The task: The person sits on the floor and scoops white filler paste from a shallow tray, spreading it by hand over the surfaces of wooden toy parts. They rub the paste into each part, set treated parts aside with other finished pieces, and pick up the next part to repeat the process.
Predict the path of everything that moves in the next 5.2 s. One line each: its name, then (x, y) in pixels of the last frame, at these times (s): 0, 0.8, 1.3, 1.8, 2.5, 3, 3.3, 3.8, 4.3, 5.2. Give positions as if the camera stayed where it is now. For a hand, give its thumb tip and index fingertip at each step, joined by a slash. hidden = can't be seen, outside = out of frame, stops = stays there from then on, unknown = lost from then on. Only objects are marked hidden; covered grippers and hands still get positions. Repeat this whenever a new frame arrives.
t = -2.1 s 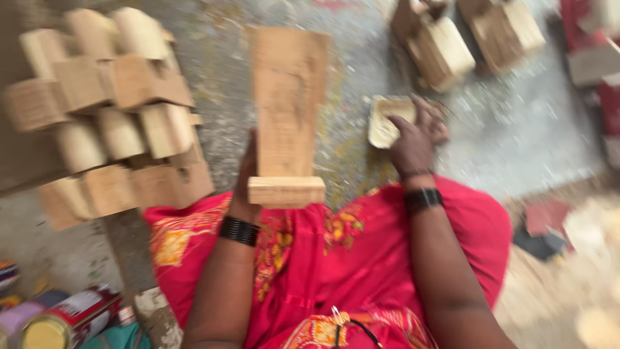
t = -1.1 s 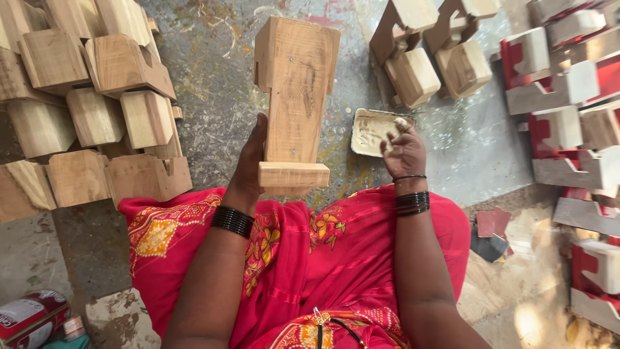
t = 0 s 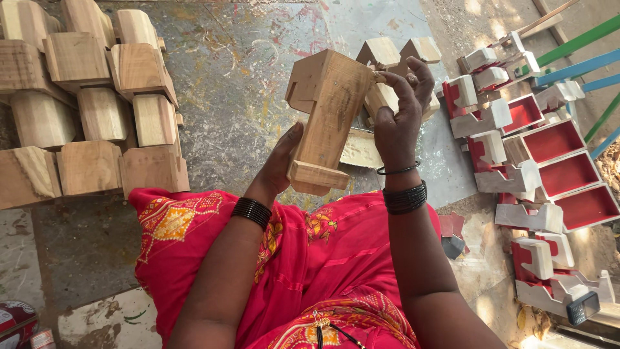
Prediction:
left hand: (298, 125)/(321, 123) (297, 124)/(321, 124) (296, 125)/(321, 125) (299, 125)/(323, 126) (299, 125)/(325, 127) (299, 125)/(327, 127) (304, 124)/(328, 125) (311, 125)/(330, 123) stops
right hand: (389, 114)/(379, 79) (378, 133)/(363, 109) (375, 140)/(359, 110) (392, 112)/(377, 82) (391, 110)/(379, 76) (384, 123)/(370, 98) (374, 114)/(371, 73) (324, 110)/(342, 61) (339, 90)/(345, 54) (334, 111)/(337, 72)

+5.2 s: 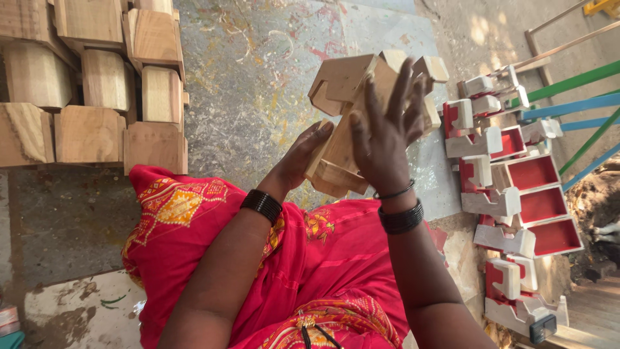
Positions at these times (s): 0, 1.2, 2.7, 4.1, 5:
unpainted wooden toy truck body: (347, 122) (349, 120) (342, 117) (341, 123) (300, 117)
left hand: (326, 125)/(342, 125) (328, 126)/(342, 123) (314, 119)/(338, 122) (305, 129)/(331, 126) (275, 123)/(296, 119)
right hand: (354, 112)/(362, 74) (383, 79)/(394, 40) (411, 107)/(390, 82) (428, 147)/(400, 128) (345, 156)/(339, 159)

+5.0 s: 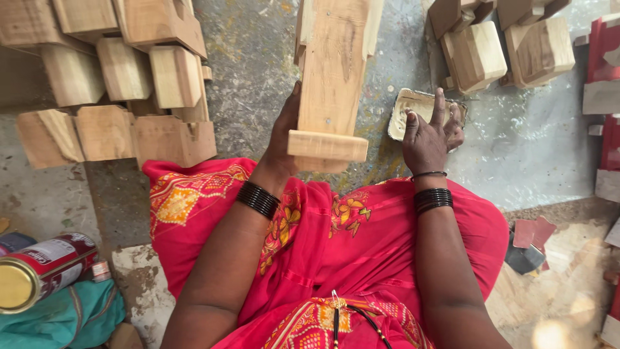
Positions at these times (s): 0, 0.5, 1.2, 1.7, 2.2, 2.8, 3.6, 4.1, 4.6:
unpainted wooden toy truck body: (332, 78) (321, 62) (308, 61) (297, 57) (304, 61) (317, 70) (315, 70) (318, 68) (320, 69)
left hand: (298, 90)/(330, 79) (288, 82)/(317, 69) (301, 87)/(306, 80) (314, 88)/(282, 85) (312, 86)/(280, 78) (328, 97)/(298, 76) (333, 97)/(300, 76) (336, 95)/(303, 73) (337, 95)/(304, 72)
right hand: (412, 115)/(406, 117) (405, 116)/(404, 125) (406, 113)/(405, 119) (404, 117)/(404, 118) (411, 114)/(408, 117) (412, 123)/(375, 126) (339, 139)/(339, 129) (350, 130)/(347, 122) (350, 135)/(349, 125)

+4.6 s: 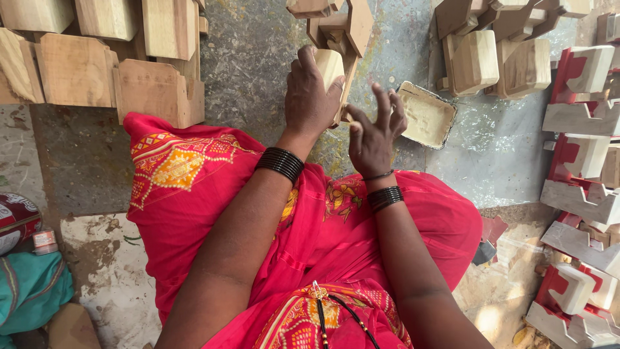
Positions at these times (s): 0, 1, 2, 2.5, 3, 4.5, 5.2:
unpainted wooden toy truck body: (329, 48) (327, 54) (323, 55) (323, 53) (318, 48) (313, 53) (314, 55)
left hand: (342, 79)/(311, 48) (337, 83)/(309, 51) (332, 82)/(299, 70) (329, 81)/(298, 72) (324, 85)/(301, 83) (319, 83)/(290, 73) (320, 85)/(290, 78)
right hand: (353, 122)/(348, 112) (425, 106)/(408, 107) (429, 120)/(394, 122) (355, 113)/(338, 107) (335, 131)/(337, 127) (393, 121)/(389, 99) (353, 138)/(347, 112)

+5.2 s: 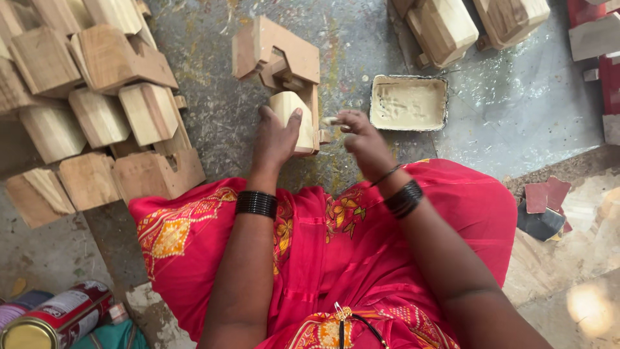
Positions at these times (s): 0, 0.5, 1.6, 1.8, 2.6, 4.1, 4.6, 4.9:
right hand: (349, 147)/(335, 124) (332, 151)/(317, 121) (333, 129)/(319, 114) (340, 134)/(315, 115) (349, 138)/(320, 121) (326, 137)/(319, 117) (342, 128)/(323, 112) (349, 160)/(326, 145)

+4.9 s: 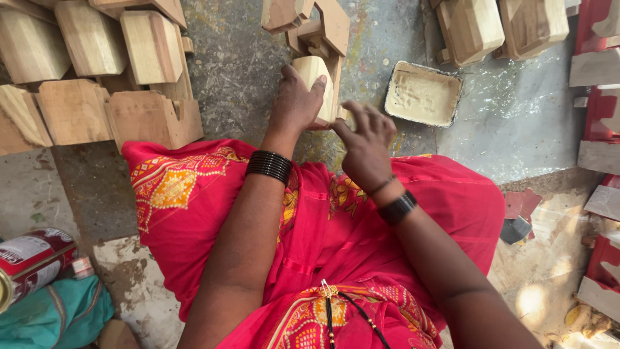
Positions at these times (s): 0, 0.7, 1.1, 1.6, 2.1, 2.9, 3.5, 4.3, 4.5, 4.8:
unpainted wooden toy truck body: (310, 53) (311, 52) (312, 47) (299, 44) (303, 52) (317, 48) (270, 83) (267, 61) stops
left hand: (322, 78)/(292, 73) (326, 78)/(291, 71) (327, 76)/(294, 70) (318, 75)/(285, 69) (329, 92)/(286, 78) (332, 66)/(333, 66) (255, 94)/(296, 73) (265, 86)/(292, 63) (264, 85)/(289, 61) (268, 84)/(295, 61)
right hand: (355, 142)/(335, 123) (358, 146)/(338, 117) (343, 149)/(334, 120) (415, 116)/(405, 92) (417, 104)/(409, 90) (419, 156)/(430, 130) (379, 189)/(385, 153) (359, 171)/(352, 129) (369, 163)/(363, 122) (370, 159)/(358, 120)

